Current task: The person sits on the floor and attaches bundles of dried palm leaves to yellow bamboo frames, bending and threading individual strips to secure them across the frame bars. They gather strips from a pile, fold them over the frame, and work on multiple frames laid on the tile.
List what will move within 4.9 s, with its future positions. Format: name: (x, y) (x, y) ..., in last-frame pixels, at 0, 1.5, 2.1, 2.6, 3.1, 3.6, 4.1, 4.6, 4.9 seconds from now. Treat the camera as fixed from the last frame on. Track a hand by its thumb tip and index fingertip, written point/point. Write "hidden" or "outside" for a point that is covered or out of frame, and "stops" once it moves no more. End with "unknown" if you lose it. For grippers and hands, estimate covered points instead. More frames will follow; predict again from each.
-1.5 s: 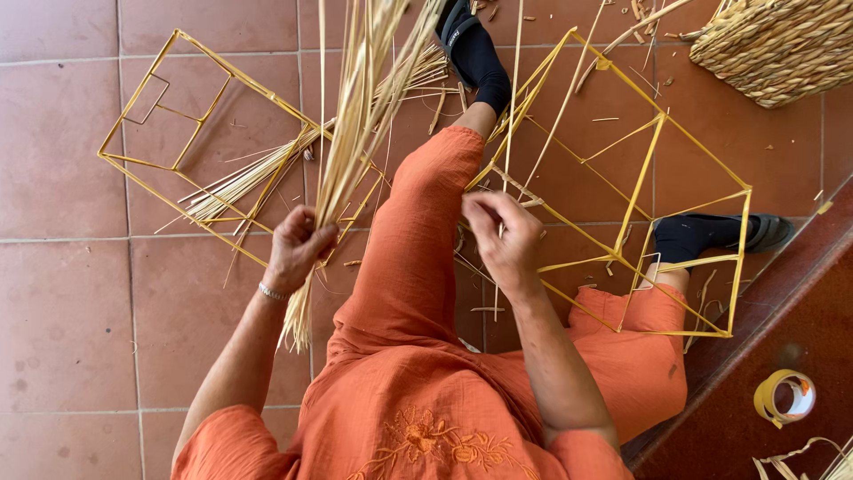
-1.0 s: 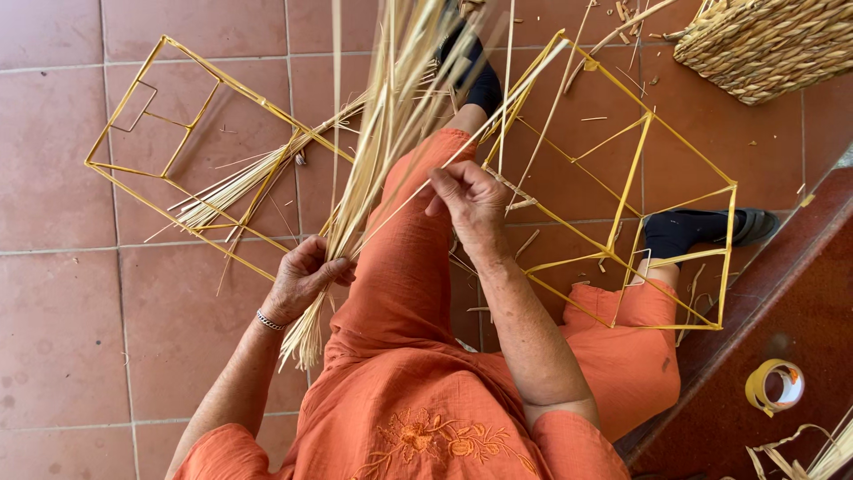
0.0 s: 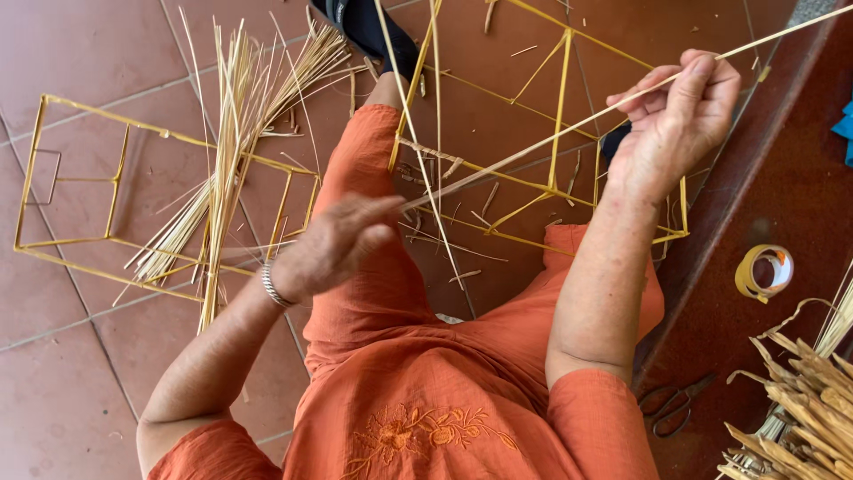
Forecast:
yellow box frame: (549, 120) (549, 120) (549, 120) (563, 144) (556, 128) stops
wide dried leaf strip: (453, 168) (456, 186) (531, 201) (562, 162) (514, 84) (457, 65) (422, 193) (431, 188) (501, 166)
thin pale strip: (586, 121) (467, 87) (463, 120) (460, 119) (461, 100) (459, 107) (453, 93) (459, 83) (490, 85)
left hand: (376, 232)/(385, 203) (460, 90)/(455, 90) (450, 134)/(450, 131) (438, 149)/(447, 152) (441, 158)/(445, 149) (435, 159)/(436, 155) (429, 163)/(442, 144) (428, 168)/(454, 145) (444, 174)/(446, 150)
right hand: (712, 59)/(689, 63) (452, 204)/(447, 200) (506, 187)/(506, 209) (560, 132)/(530, 149) (545, 108)/(497, 122) (432, 190)/(439, 184) (421, 191)/(421, 190) (416, 197)/(418, 196) (489, 163)/(506, 173)

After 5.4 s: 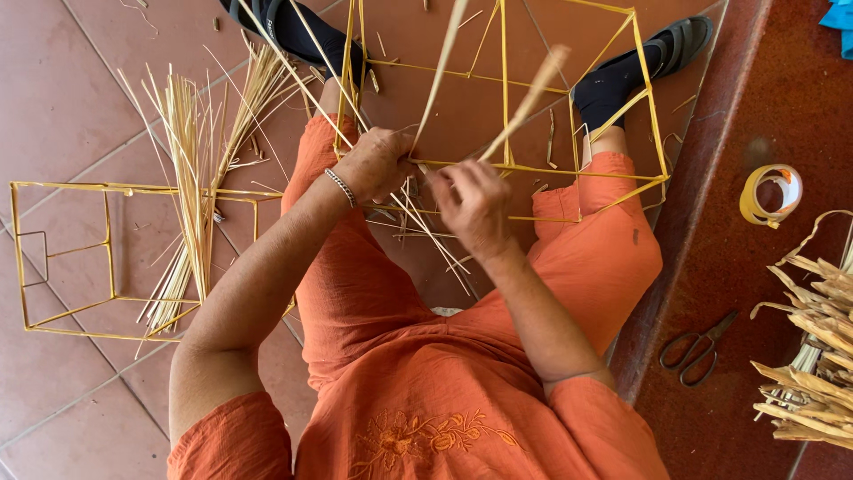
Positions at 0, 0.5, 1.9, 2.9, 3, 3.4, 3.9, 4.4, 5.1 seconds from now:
bundle of thin dried strips: (191, 200) (191, 200) (215, 213) (255, 244) (245, 249) (256, 244) (286, 227) (191, 260) (206, 242)
wide dried leaf strip: (513, 123) (448, 145) (468, 174) (449, 179) stops
thin pale strip: (439, 73) (429, 57) (396, 94) stops
thin pale strip: hidden hidden hidden hidden hidden hidden hidden (491, 117) (536, 121)
thin pale strip: hidden hidden hidden hidden hidden hidden hidden (494, 125) (534, 117)
left hand: (413, 162)/(418, 159) (420, 166)/(424, 137) (241, 234)/(218, 241) (298, 291)/(304, 284) (293, 291)/(299, 283) (296, 290)/(297, 286) (323, 293)/(321, 287) (240, 273)/(245, 273) (233, 247)/(196, 235)
right hand: (429, 168)/(442, 164) (458, 129)/(481, 129) (477, 182)/(487, 183) (321, 210)/(322, 212) (339, 191)/(338, 197) (362, 186)/(362, 183) (325, 223)/(321, 224) (517, 83)/(516, 90) (670, 46)/(661, 57)

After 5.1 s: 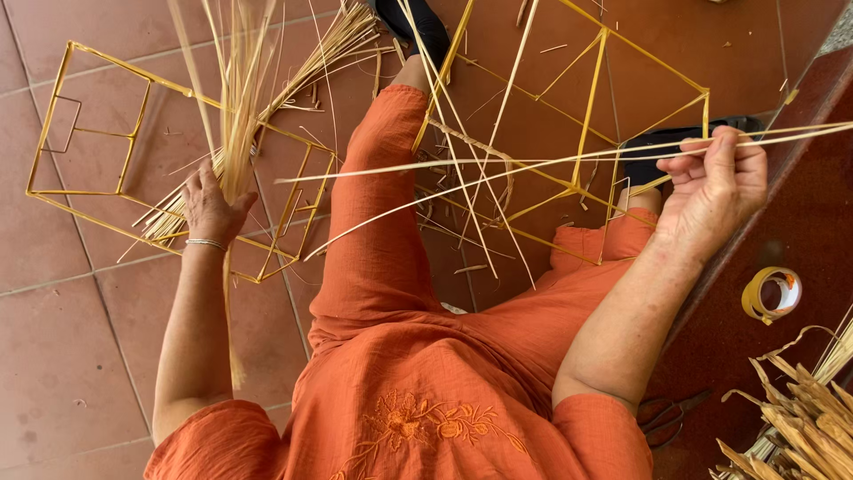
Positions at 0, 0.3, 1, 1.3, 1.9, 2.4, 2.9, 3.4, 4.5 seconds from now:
thin pale strip: (586, 159) (595, 160) (639, 194) (562, 181) (546, 171) (535, 160) (536, 147) (529, 141) (494, 87)
thin pale strip: (586, 155) (596, 166) (670, 203) (595, 195) (598, 183) (587, 163) (585, 146) (587, 136) (781, 217)
left hand: (252, 182)/(220, 159) (379, 204)/(383, 177) (423, 246)/(433, 249) (452, 235)/(459, 237) (542, 188)/(545, 181) (528, 184)/(542, 157) (516, 191)/(518, 187) (512, 186)/(521, 176) (482, 116)/(485, 106)
right hand: (733, 130)/(721, 138) (725, 147)/(713, 147) (734, 181)/(723, 167) (637, 193)/(628, 179) (489, 248)/(486, 241) (494, 235)/(492, 233) (480, 237)/(473, 232) (482, 237)/(479, 235) (563, 252)/(566, 243)

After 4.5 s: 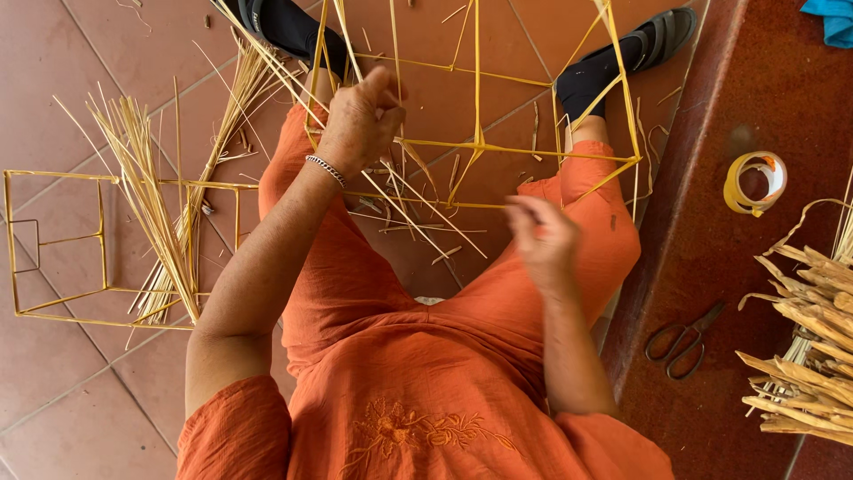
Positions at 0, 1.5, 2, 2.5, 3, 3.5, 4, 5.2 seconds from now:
wide dried leaf strip: (418, 163) (488, 146) (440, 76) (366, 82) (402, 159) (415, 173) (434, 127) (442, 163)
thin pale strip: (397, 73) (390, 93) (386, 78) (399, 76) (383, 71) (391, 79) (427, 74) (477, 77)
left hand: (397, 106)/(395, 95) (398, 130)/(401, 127) (407, 147)/(411, 133) (404, 145)/(406, 141) (397, 150)/(406, 125) (406, 153)/(419, 128) (417, 146)/(415, 138) (423, 151)/(430, 153)
right hand: (523, 209)/(524, 200) (487, 109)/(454, 124) (460, 131)/(437, 153) (393, 174)/(408, 168) (398, 170)/(402, 168) (414, 183)/(419, 179) (438, 108)/(457, 103) (449, 153)/(459, 147)

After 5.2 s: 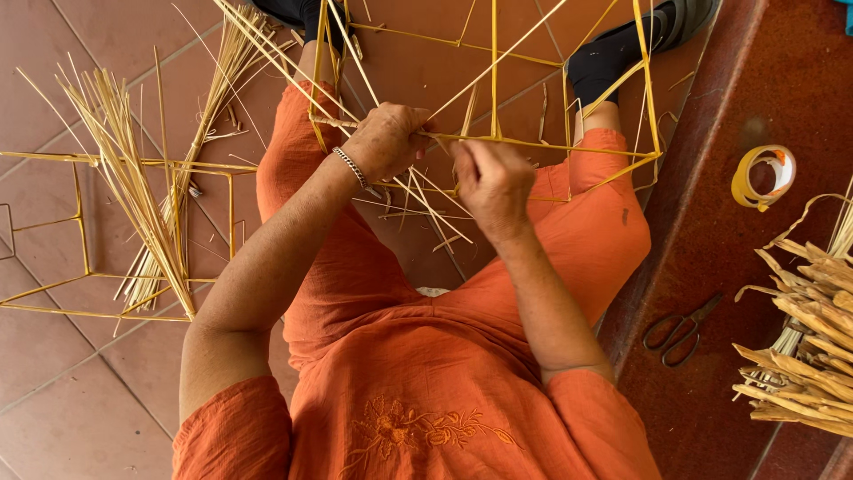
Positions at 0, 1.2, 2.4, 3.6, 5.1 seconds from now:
bundle of thin dried strips: (141, 207) (204, 227) (172, 211) (166, 181) (166, 181)
wide dried leaf strip: (448, 149) (487, 127) (484, 134) (442, 160) (472, 120)
thin pale strip: (496, 63) (382, 37) stops
thin pale strip: hidden hidden (522, 125) hidden (416, 71)
left hand: (428, 136)/(434, 137) (237, 238)/(231, 243) (206, 224)/(183, 217) outside/(442, 2) (423, 81)/(424, 76)
right hand: (456, 139)/(466, 133) (474, 143)/(476, 143) (703, 21)/(699, 4) (449, 185)/(456, 183) (479, 120)/(473, 123)

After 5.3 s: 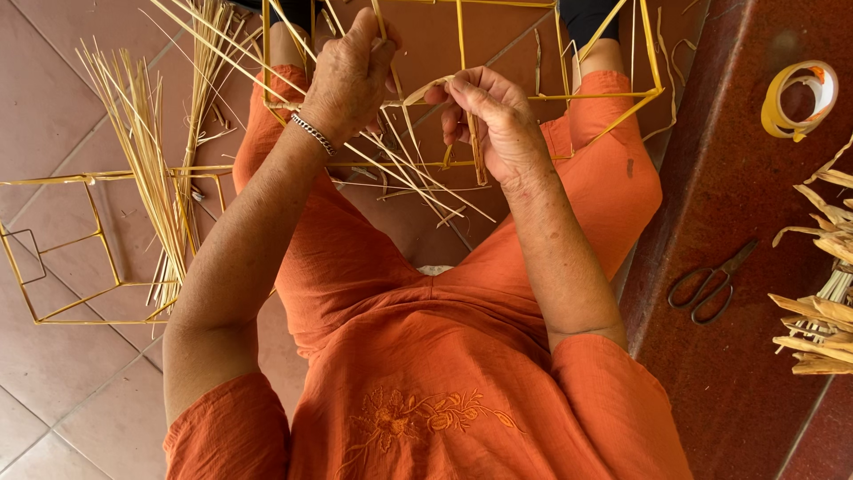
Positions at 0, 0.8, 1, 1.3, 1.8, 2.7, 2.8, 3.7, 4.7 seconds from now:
yellow box frame: (462, 47) (459, 20) (463, 30) (462, 27) (462, 25) (463, 23) (463, 24) (461, 18) (475, 29)
wide dried leaf strip: (450, 83) outside outside (402, 79) (404, 146) (435, 91) (429, 92) (440, 85) (467, 112)
thin pale strip: (382, 33) (404, 15) (408, 15) (386, 14) (390, 11) (411, 5) (416, 5) (376, 4) (411, 20)
left hand: (394, 44)/(397, 40) (413, 96)/(411, 84) (413, 98)/(417, 88) (410, 101)/(411, 95) (410, 110)/(413, 78) (420, 110)/(416, 79) (420, 109)/(415, 87) (427, 113)/(429, 82) (224, 142)/(217, 123)
right hand: (459, 82)/(454, 86) (491, 35)/(448, 55) (432, 130)/(429, 128) (408, 131)/(417, 127) (403, 134)/(407, 135) (442, 75)/(472, 76) (434, 69)/(465, 63) (445, 62)/(471, 58) (465, 125)/(488, 141)

